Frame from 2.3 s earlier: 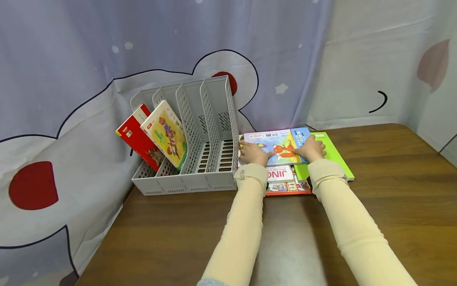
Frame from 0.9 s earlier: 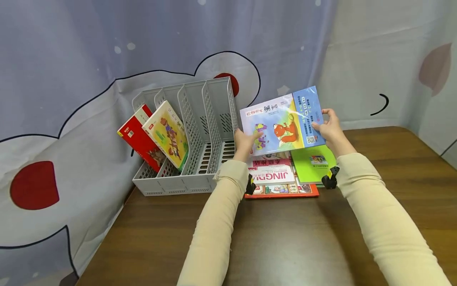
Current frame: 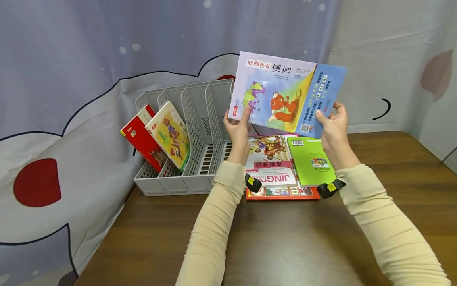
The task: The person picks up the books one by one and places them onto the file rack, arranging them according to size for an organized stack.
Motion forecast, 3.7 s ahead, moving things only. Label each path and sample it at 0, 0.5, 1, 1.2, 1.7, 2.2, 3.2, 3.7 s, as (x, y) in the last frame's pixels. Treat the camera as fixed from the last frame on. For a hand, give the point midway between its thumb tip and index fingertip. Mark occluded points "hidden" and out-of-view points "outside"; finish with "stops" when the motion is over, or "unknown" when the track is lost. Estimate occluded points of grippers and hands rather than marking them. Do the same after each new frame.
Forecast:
lavender and blue book with fox cover: (284, 95) (279, 93) (270, 97) (267, 96) (264, 120) (266, 133) (263, 139) (258, 136)
left hand: (237, 108) (261, 107) (257, 108) (253, 109) (245, 134) (250, 144) (237, 116) (237, 109)
right hand: (316, 107) (305, 117) (298, 124) (306, 122) (293, 118) (281, 129) (277, 131) (276, 133)

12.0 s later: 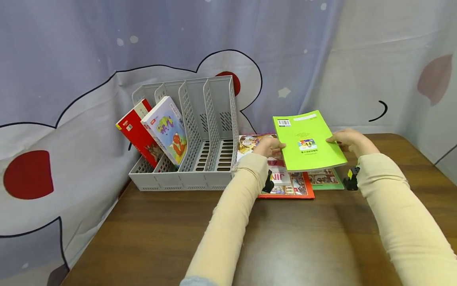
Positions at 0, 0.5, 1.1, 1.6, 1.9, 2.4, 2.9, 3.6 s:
lime green paperback book: (308, 141) (290, 126) (280, 128) (279, 119) (278, 113) (274, 116) (256, 130) (229, 120)
left hand: (283, 145) (261, 134) (245, 125) (240, 115) (248, 116) (246, 119) (234, 114) (207, 104)
right hand: (321, 139) (309, 129) (300, 118) (302, 111) (304, 109) (292, 123) (278, 136) (272, 145)

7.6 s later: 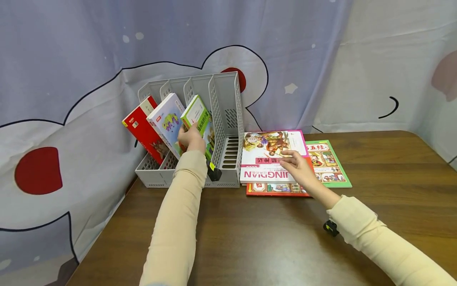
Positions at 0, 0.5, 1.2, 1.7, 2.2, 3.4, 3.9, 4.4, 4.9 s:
white and pink JINGDIAN book: (268, 156) (268, 156) (268, 156) (270, 157) (269, 151) (277, 139) (275, 134) (279, 129) (277, 145)
left hand: (191, 121) (221, 119) (265, 148) (259, 149) (258, 152) (260, 146) (257, 137) (258, 136) (264, 143)
right hand: (278, 156) (290, 144) (288, 151) (286, 152) unknown

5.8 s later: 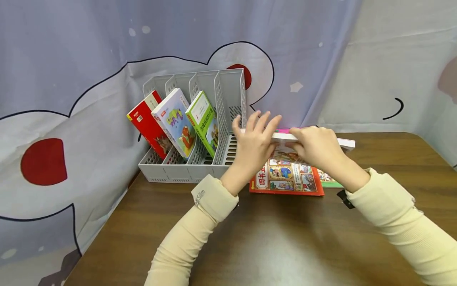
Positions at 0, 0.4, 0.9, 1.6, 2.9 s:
white and pink JINGDIAN book: (293, 147) (288, 127) (292, 109) (298, 111) (243, 98)
left hand: (274, 131) (258, 119) (238, 102) (260, 87) (217, 83)
right hand: (289, 142) (299, 126) (308, 115) (311, 117) (296, 129)

